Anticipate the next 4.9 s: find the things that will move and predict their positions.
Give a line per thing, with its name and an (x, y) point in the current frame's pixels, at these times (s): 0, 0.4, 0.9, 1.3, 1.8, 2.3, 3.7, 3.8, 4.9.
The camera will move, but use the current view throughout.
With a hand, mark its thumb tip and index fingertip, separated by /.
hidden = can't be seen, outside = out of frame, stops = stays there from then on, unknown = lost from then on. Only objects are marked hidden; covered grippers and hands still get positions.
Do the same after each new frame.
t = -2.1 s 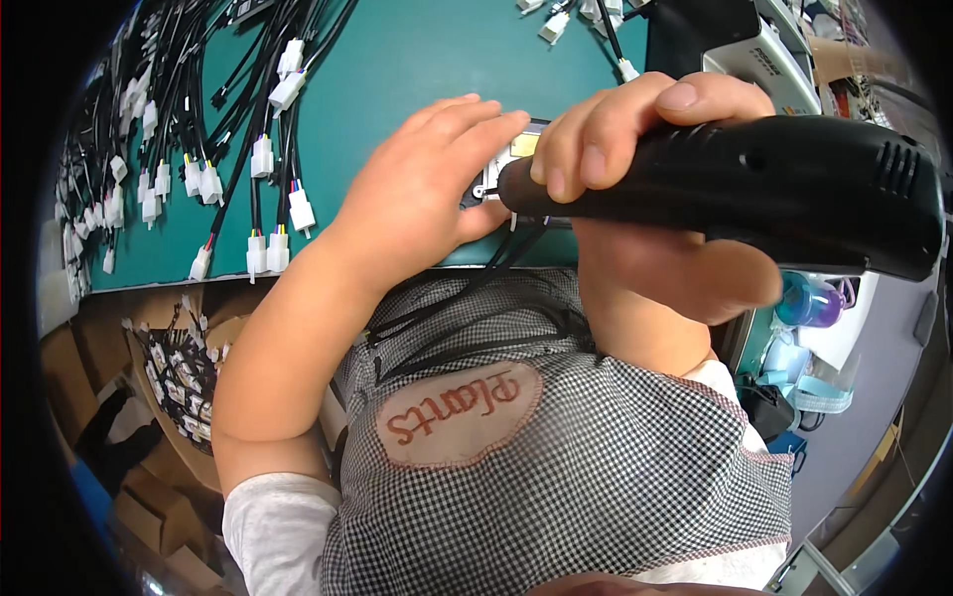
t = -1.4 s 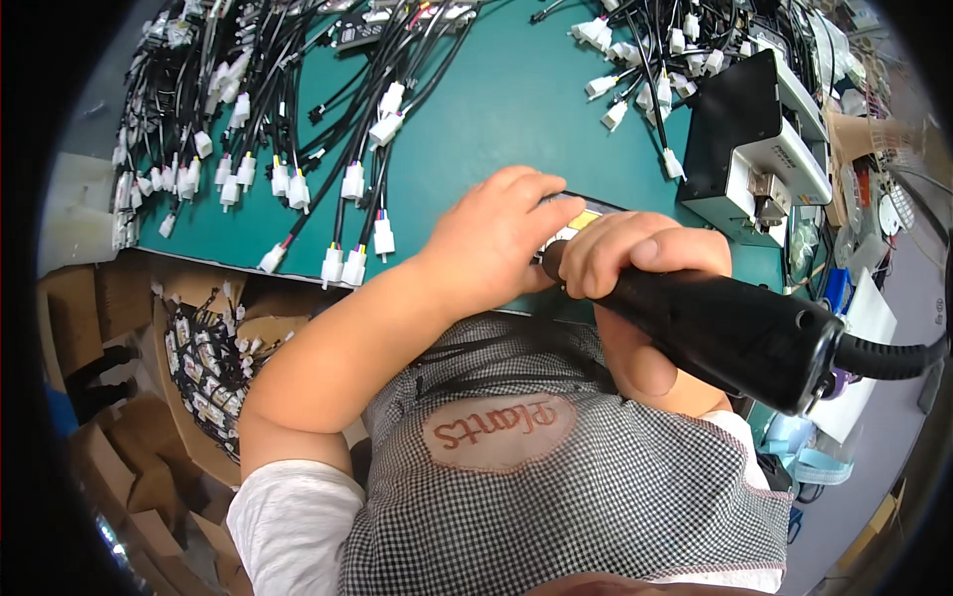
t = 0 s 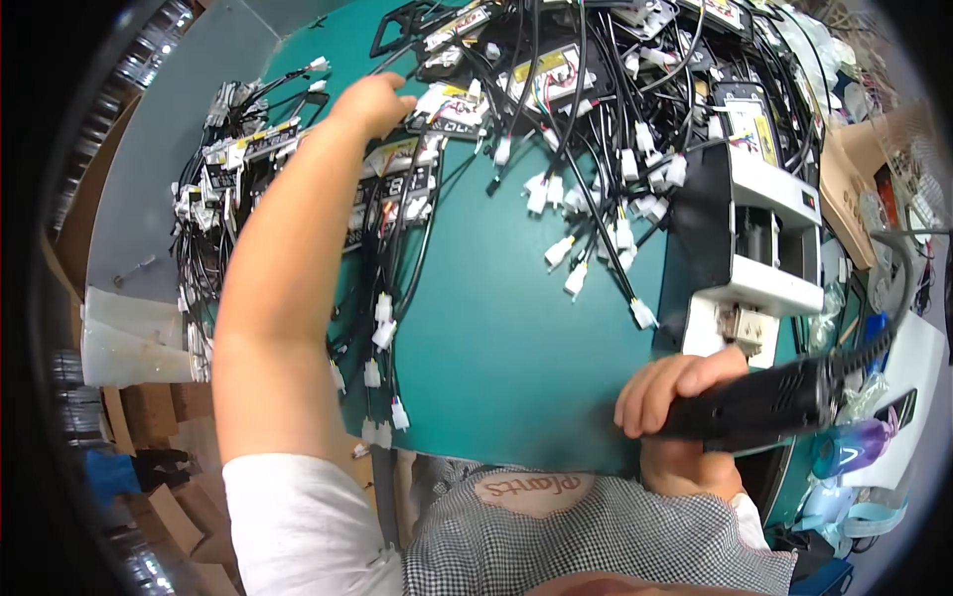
black electric screwdriver: (744, 407) (733, 386) (744, 388) (747, 379) (747, 377) (744, 374) (783, 422) (785, 423) (835, 411)
black rectangular plastic frame: (405, 30) (405, 30) (366, 65) (550, 391) (552, 410) (552, 410) (581, 399) (582, 399) (601, 410)
white display module with yellow strip and cables: (399, 156) (399, 156) (399, 156) (399, 156) (399, 156) (398, 167) (580, 381) (581, 381) (590, 396)
left hand: (416, 99)/(403, 82) (386, 86)/(381, 84) (323, 87)/(321, 84) (513, 432)/(522, 421) (390, 166)/(383, 137) (411, 182)/(393, 146) (561, 408)/(585, 385) (560, 406)/(584, 384) (552, 420)/(591, 399)
right hand: (722, 491)/(694, 372) (698, 470)/(687, 357) (737, 458)/(706, 349) (810, 435)/(754, 325) (799, 439)/(747, 329) (786, 428)/(739, 327) (831, 493)/(818, 401) (832, 492)/(819, 400) (880, 480)/(878, 369)

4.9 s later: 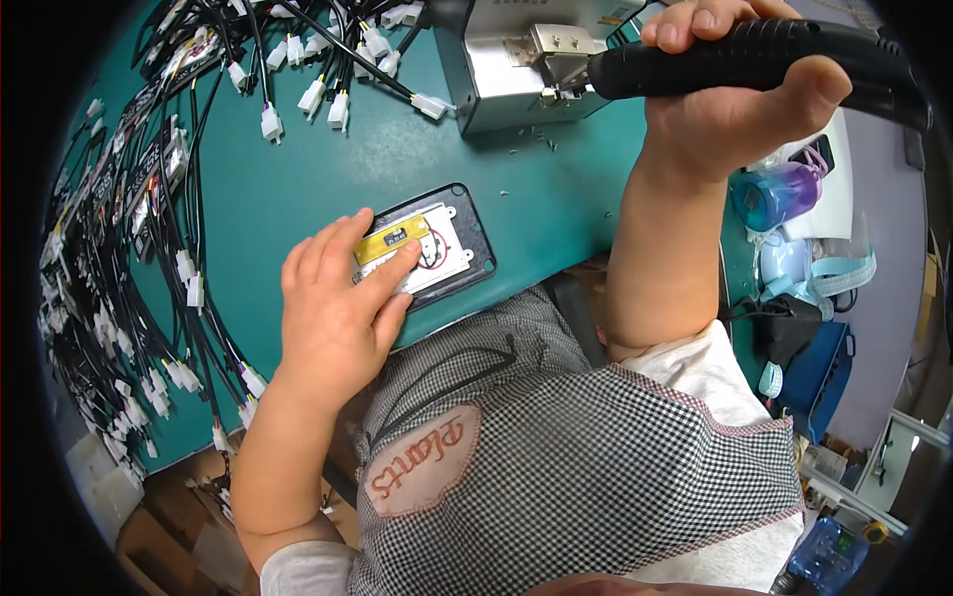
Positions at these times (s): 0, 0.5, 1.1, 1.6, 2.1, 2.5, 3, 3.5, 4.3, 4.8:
black electric screwdriver: (752, 63) (613, 119) (594, 124) (754, 50) (657, 214) (606, 252) (759, 116) (732, 54) (732, 52) (684, 189)
black rectangular plastic frame: (417, 250) (416, 253) (410, 252) (418, 249) (416, 248) (412, 252) (419, 249) (419, 250) (412, 258) (375, 271)
white display module with yellow strip and cables: (414, 250) (414, 252) (412, 251) (412, 251) (413, 248) (412, 251) (415, 250) (415, 251) (408, 258) (373, 266)
left hand: (388, 303)/(411, 250) (389, 300)/(410, 248) (401, 301)/(415, 249) (390, 300)/(405, 249) (395, 296)/(409, 247) (396, 295)/(409, 245) (400, 299)/(406, 249) (392, 301)/(402, 249) (356, 321)/(353, 261) (436, 326)/(422, 261)
right hand: (900, 126)/outside (757, 266)/(569, 50) (602, 217)/(494, 81) (886, 116)/outside (772, 363)/(616, 129) (559, 344)/(488, 202) (866, 235)/(783, 56) (861, 132)/outside (878, 80)/outside (881, 294)/(799, 102)

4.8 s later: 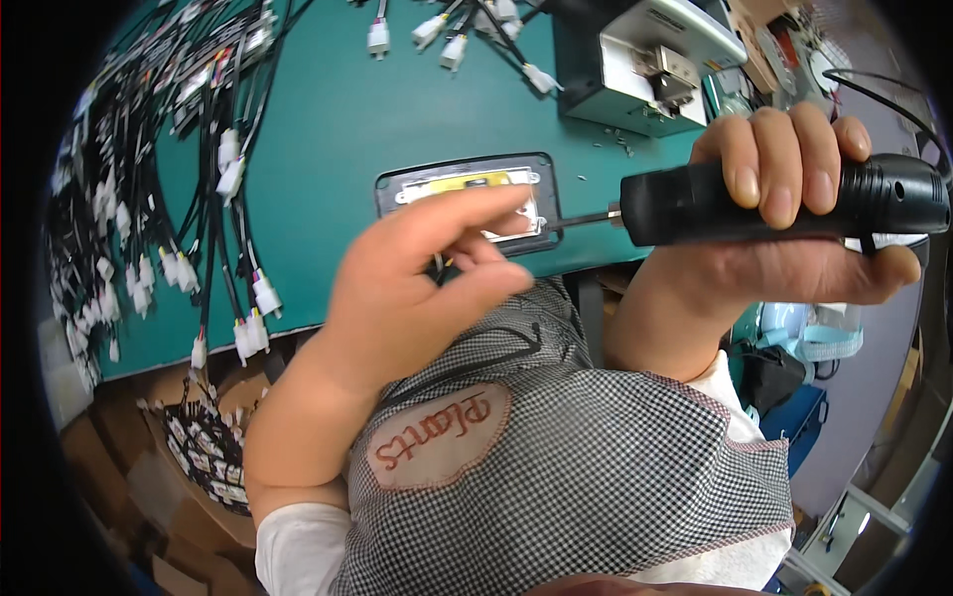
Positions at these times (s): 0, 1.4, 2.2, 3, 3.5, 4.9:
black electric screwdriver: (782, 201) (672, 228) (526, 252) (860, 205) (764, 84) (677, 55)
left hand: (515, 275)/(520, 207) (397, 246)/(408, 197) (441, 247)/(438, 191) unknown
right hand: (894, 303)/(868, 162) (832, 386)/(767, 163) (584, 410)/(438, 171) (926, 344)/(912, 144) (848, 193)/(693, 53) (750, 175)/(581, 64)

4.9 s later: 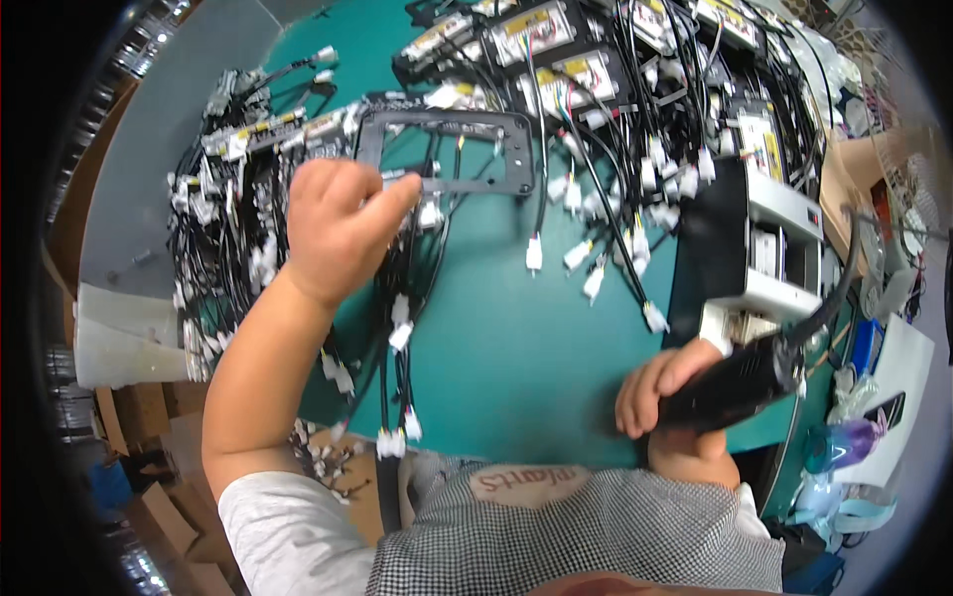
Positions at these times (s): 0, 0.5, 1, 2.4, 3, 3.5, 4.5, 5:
black electric screwdriver: (722, 387) (736, 376) (745, 379) (759, 391) (771, 450) (787, 427) (787, 416) (733, 396)
black rectangular plastic frame: (444, 152) (539, 385) (559, 411) (559, 411) (559, 411) (576, 394) (614, 382) (607, 382)
white display module with yellow strip and cables: (384, 195) (384, 195) hidden (209, 495) (560, 396) (570, 389) (605, 380) (602, 381)
left hand: (402, 199)/(416, 184) (551, 347)/(561, 329) (468, 228)/(463, 185) (233, 505)/(136, 331) (533, 414)/(561, 389) (548, 412)/(565, 388) (576, 404)/(596, 377) (577, 404)/(598, 377)
right hand: (721, 470)/(668, 383) (804, 405)/(730, 346) (812, 411)/(746, 356) (833, 417)/(775, 358) (818, 507)/(795, 435) (837, 493)/(822, 413) (832, 483)/(817, 368) (719, 432)/(725, 329)

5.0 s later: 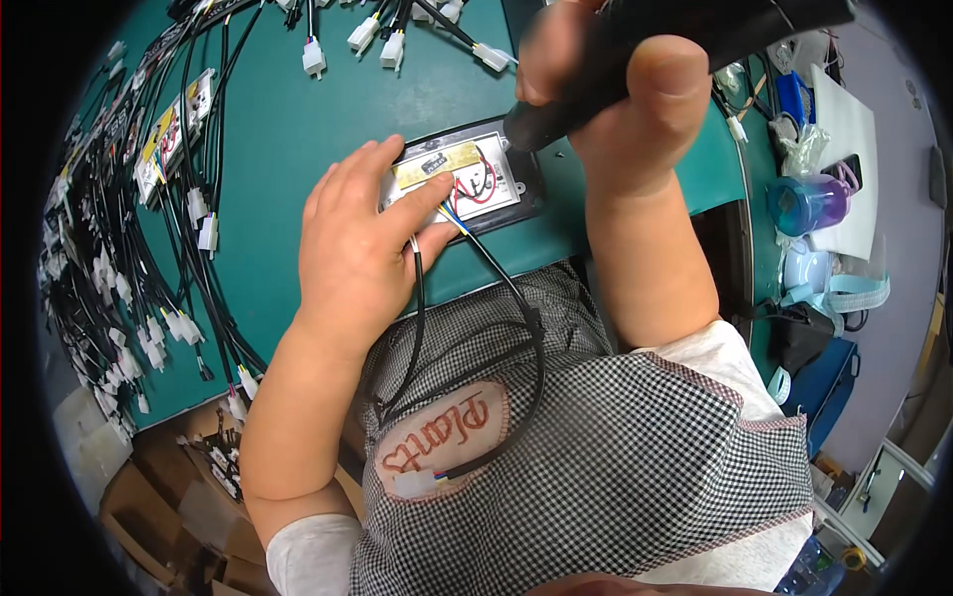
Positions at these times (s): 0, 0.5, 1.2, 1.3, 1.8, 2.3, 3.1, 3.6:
black electric screwdriver: (663, 45) (698, 57) (776, 188) (777, 189) (774, 198) (744, 169) (681, 56) (834, 83)
black rectangular plastic frame: (460, 180) (464, 181) (434, 189) (434, 189) (434, 189) (434, 189) (460, 184) (466, 180)
white display module with yellow strip and cables: (453, 182) (457, 183) (425, 179) (425, 179) (425, 179) (425, 179) (454, 184) (456, 183)
left hand: (439, 234)/(443, 179) (436, 236)/(447, 176) (499, 222)/(499, 228) (498, 219)/(499, 227) (484, 226)/(507, 267) (468, 227)/(474, 183) (427, 236)/(428, 191) (421, 237)/(423, 193)
right hand: (681, 71)/outside (835, 212)/outside (916, 345)/(901, 153) (916, 338)/(901, 152) (918, 328)/(899, 161) (875, 312)/(848, 109) (747, 170)/outside unknown

